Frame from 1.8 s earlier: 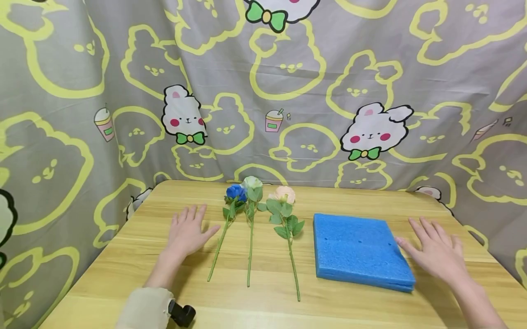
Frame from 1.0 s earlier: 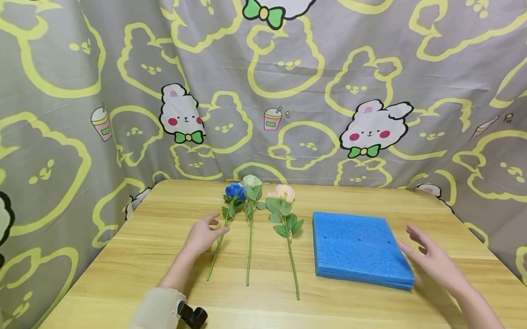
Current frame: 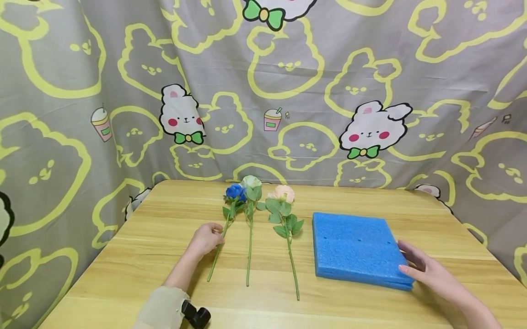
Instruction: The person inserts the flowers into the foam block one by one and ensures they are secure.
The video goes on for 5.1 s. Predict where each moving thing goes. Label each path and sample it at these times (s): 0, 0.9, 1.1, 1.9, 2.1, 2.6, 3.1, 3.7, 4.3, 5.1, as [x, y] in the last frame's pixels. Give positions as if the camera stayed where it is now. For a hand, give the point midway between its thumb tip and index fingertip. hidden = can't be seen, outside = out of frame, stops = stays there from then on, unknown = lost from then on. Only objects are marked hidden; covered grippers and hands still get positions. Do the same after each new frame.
blue artificial rose: [227, 220] [226, 220] [226, 219] [230, 210] [234, 203] [254, 191] [283, 185] [322, 185] [355, 187] [389, 185]
left hand: [222, 236] [220, 241] [219, 240] [225, 231] [230, 225] [252, 220] [282, 216] [321, 217] [352, 219] [389, 214]

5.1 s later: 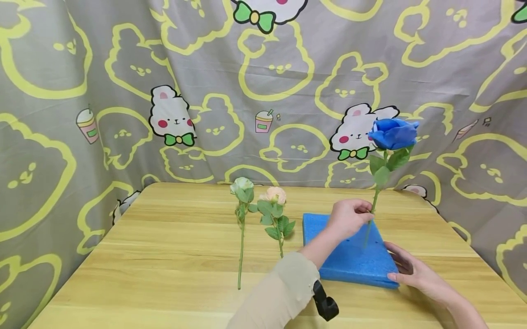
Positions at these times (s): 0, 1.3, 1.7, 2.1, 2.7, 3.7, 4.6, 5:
blue artificial rose: [378, 186] [394, 189] [394, 191] stops
left hand: [377, 214] [390, 216] [389, 221] [388, 224] [389, 227] [385, 227] [361, 214] [328, 208]

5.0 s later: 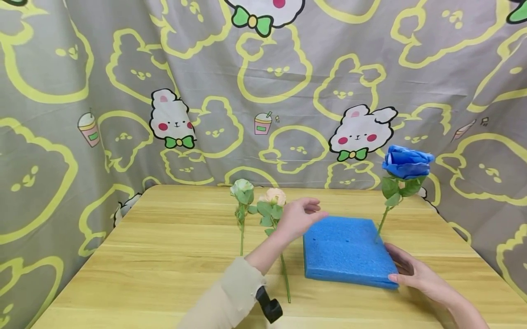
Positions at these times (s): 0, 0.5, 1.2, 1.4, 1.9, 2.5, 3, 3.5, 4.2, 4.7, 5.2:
pale green artificial rose: [242, 224] [242, 224] [242, 224] [242, 224] [242, 224] [242, 224] [243, 223] [244, 225] [244, 220] [247, 207] [257, 197]
left hand: [327, 209] [291, 208] [246, 219] [240, 222] [237, 229] [241, 232] [243, 236] [245, 237] [245, 235] [247, 229] [259, 224]

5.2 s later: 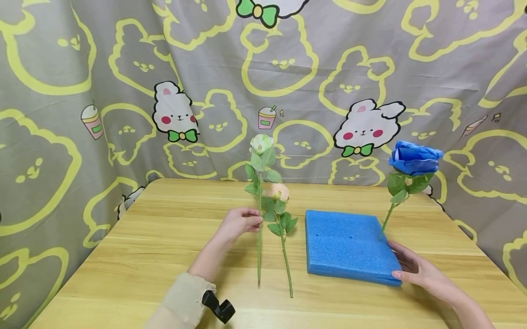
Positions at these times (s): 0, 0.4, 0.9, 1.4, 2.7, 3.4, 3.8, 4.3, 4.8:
pale green artificial rose: [260, 193] [265, 187] [277, 176] [294, 166] [349, 155] [361, 153] [368, 158] [370, 161] [372, 165]
left hand: [262, 219] [268, 216] [281, 209] [298, 203] [349, 198] [360, 195] [366, 199] [365, 201] [366, 206]

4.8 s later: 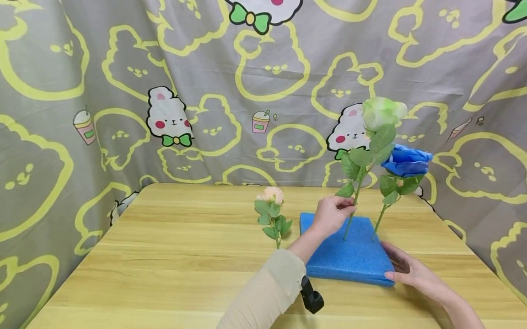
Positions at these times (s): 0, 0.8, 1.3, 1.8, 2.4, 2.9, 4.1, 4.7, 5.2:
left hand: [358, 207] [356, 212] [356, 216] [357, 217] [356, 218] [344, 217] [278, 220] [278, 242] [280, 245]

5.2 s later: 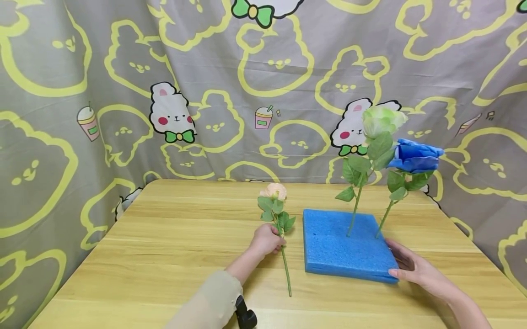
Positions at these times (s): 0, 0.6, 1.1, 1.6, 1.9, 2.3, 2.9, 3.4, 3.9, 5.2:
peach artificial rose: [280, 229] [285, 228] [286, 229] [287, 226] [287, 222] [285, 213] [285, 196] [289, 184] [303, 168] [319, 168]
left hand: [283, 242] [284, 244] [287, 246] [287, 244] [286, 241] [286, 235] [287, 220] [291, 208] [307, 197] [320, 198]

